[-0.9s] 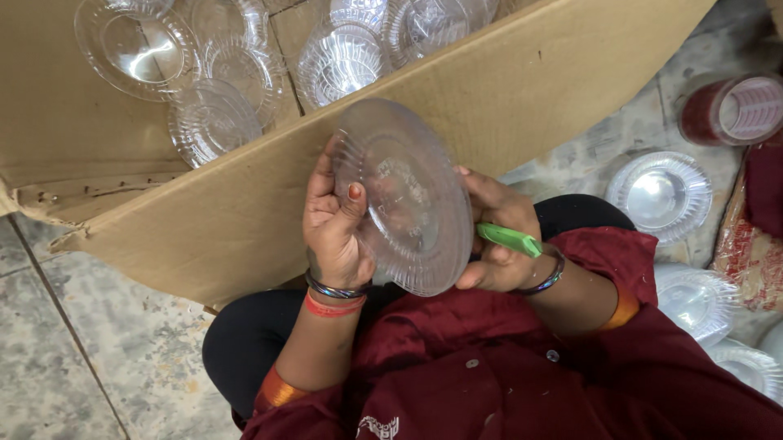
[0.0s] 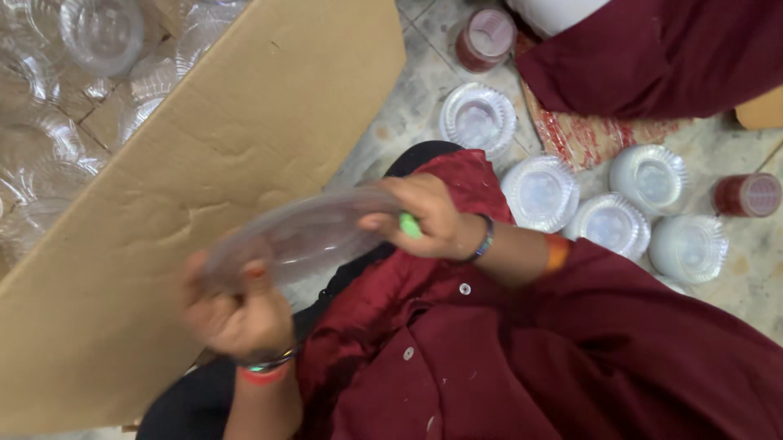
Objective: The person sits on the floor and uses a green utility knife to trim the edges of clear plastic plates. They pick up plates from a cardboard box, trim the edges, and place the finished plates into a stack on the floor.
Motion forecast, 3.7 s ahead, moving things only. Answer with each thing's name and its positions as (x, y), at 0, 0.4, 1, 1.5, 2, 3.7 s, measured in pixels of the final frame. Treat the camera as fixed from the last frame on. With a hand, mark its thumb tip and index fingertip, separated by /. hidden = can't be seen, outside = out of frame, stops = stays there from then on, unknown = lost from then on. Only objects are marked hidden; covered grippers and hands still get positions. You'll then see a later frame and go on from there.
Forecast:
clear plastic plate: (302, 238) (527, 86) (474, 117) stops
green utility knife: (410, 225) (588, 100) (468, 71) (321, 240) (315, 80) hidden
clear plastic plate: (102, 31) (102, 31) (102, 31) (113, 31) outside (383, 301)
left hand: (263, 256)/(207, 248) (366, 238)/(310, 187) outside (158, 56)/(146, 55) (52, 63)/(32, 45) (317, 284)/(274, 272)
right hand: (369, 223)/(362, 201) (546, 102)/(543, 104) (461, 90)/(471, 73) (332, 262)/(306, 272) (303, 117)/(256, 102) unknown

